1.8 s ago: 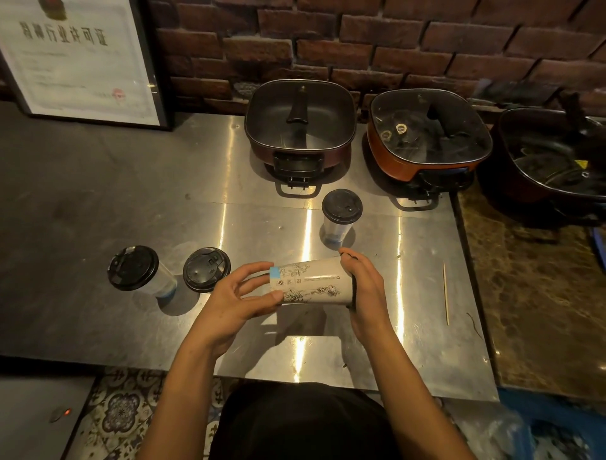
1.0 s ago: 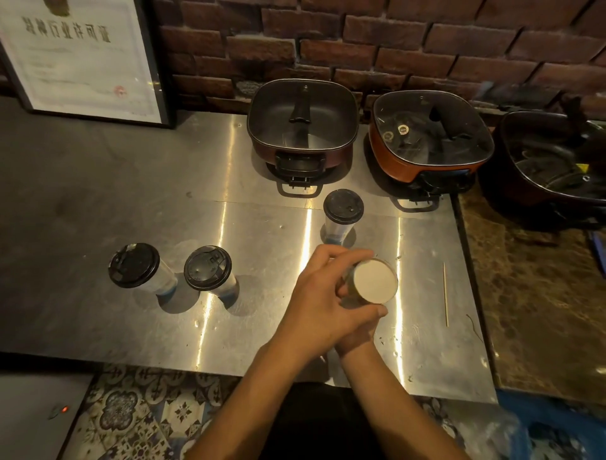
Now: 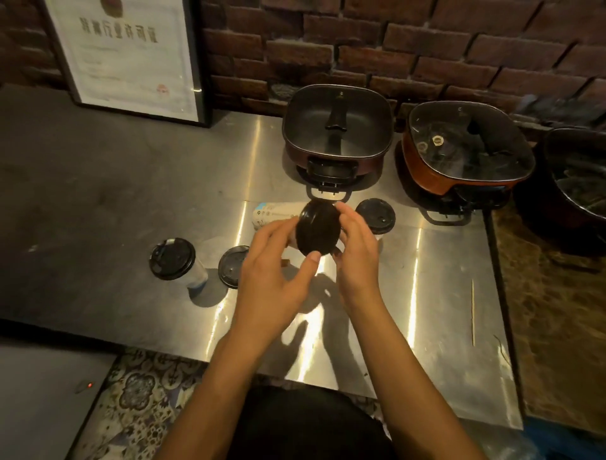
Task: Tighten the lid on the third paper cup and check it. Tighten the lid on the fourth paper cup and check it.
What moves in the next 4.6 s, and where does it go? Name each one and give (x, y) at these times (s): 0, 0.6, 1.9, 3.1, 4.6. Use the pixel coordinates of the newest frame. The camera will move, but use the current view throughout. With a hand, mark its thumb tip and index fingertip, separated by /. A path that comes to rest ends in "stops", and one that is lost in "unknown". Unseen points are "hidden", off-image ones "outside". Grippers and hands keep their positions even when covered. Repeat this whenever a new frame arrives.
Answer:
white paper cup with black lid: (298, 223) (187, 203) (194, 224) stops
white paper cup with black lid: (374, 220) (374, 220) (374, 220) (373, 225) (348, 290)
left hand: (317, 253)/(304, 215) (166, 200)/(164, 185) (163, 198)/(160, 191) (365, 202)/(356, 205) (338, 245)/(341, 257)
right hand: (340, 217)/(332, 204) (196, 195)/(199, 185) (200, 205)/(222, 186) (396, 214)/(399, 209) (366, 250)/(350, 265)

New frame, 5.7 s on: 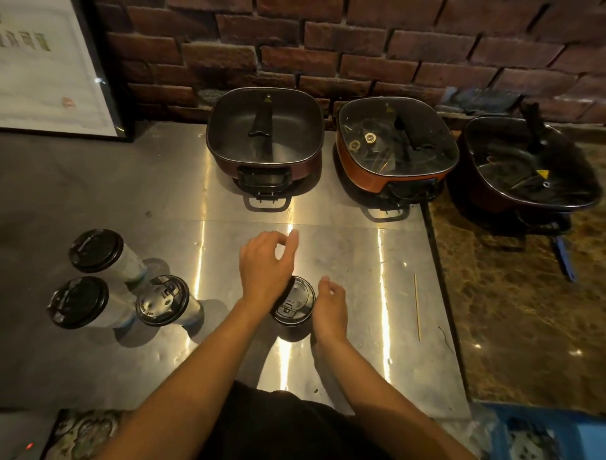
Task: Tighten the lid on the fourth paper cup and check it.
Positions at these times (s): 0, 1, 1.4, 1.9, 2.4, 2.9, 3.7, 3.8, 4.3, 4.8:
white paper cup with black lid: (294, 302) (295, 302) (281, 307) (289, 297) (295, 291) (293, 283) (289, 290) (289, 289) (287, 290) (293, 289)
left hand: (292, 232)/(289, 249) (266, 238)/(281, 250) (244, 256)/(261, 263) (253, 287)/(260, 287) (253, 277)/(263, 283) (252, 290)/(258, 280) (250, 303)/(250, 273) (248, 296)/(251, 274) (251, 301)/(252, 272) (255, 298)/(255, 276)
right hand: (324, 274)/(320, 281) (317, 262)/(311, 286) (261, 321)/(263, 289) (284, 277)/(291, 268) (320, 258)/(311, 256) (316, 257)/(315, 244) (311, 267)/(307, 250) (311, 267)/(307, 249) (312, 269)/(307, 251) (317, 264)/(314, 246)

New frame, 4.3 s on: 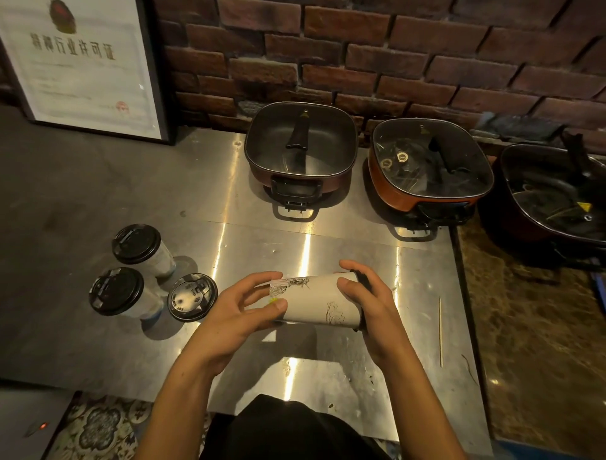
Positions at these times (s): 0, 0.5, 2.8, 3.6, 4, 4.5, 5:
white paper cup with black lid: (317, 300) (323, 299) (221, 247) (208, 250) (210, 256) stops
left hand: (282, 306)/(282, 279) (286, 304)/(285, 283) (239, 280)/(237, 245) (182, 251)/(193, 246) (178, 256)/(182, 262) (71, 276)/(70, 250) (139, 316)/(129, 281)
right hand: (343, 281)/(338, 263) (349, 276)/(345, 259) (254, 230)/(254, 232) (213, 251)/(225, 239) (217, 258)/(228, 244) (172, 301)/(232, 267) (168, 316)/(207, 289)

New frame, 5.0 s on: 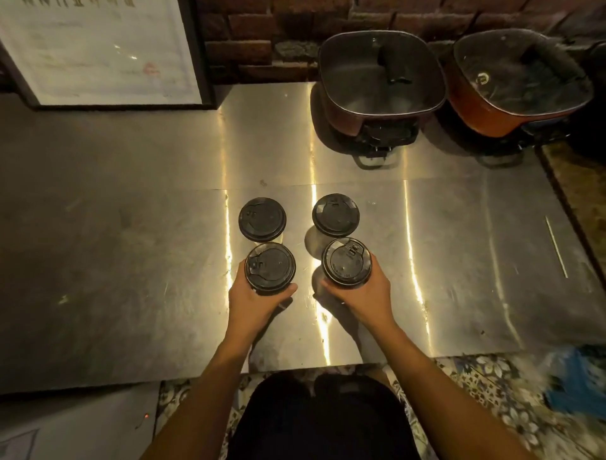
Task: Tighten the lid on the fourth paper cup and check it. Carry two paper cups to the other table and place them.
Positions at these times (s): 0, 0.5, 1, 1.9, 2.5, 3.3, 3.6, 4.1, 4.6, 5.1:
white paper cup with black lid: (270, 271) (341, 302) outside hidden hidden hidden hidden hidden hidden hidden
white paper cup with black lid: (345, 266) (414, 313) outside hidden hidden hidden hidden hidden hidden hidden
left hand: (296, 291)/(264, 259) (367, 313)/(343, 281) outside unknown
right hand: (324, 285)/(352, 251) (397, 307)/(419, 293) outside unknown

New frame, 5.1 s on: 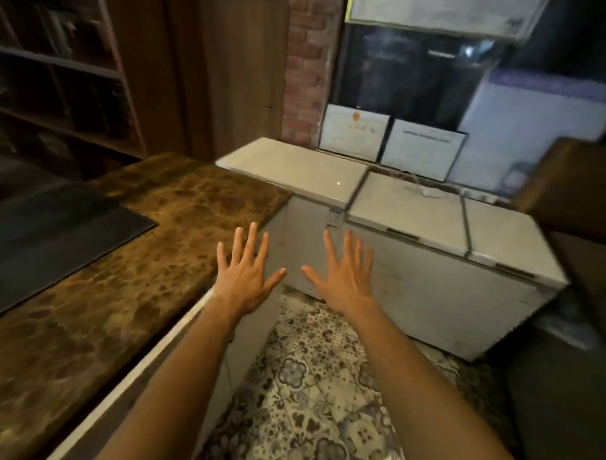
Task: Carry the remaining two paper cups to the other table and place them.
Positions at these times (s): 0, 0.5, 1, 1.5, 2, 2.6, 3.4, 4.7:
white paper cup with black lid: hidden outside outside outside outside outside outside (30, 200)
white paper cup with black lid: hidden outside outside outside outside outside outside (127, 181)
left hand: (285, 267)/(265, 233) (552, 335)/(533, 285) outside outside outside outside outside (53, 193)/(16, 192)
right hand: (306, 264)/(331, 230) (591, 344)/outside outside outside outside outside outside (103, 179)/(130, 164)

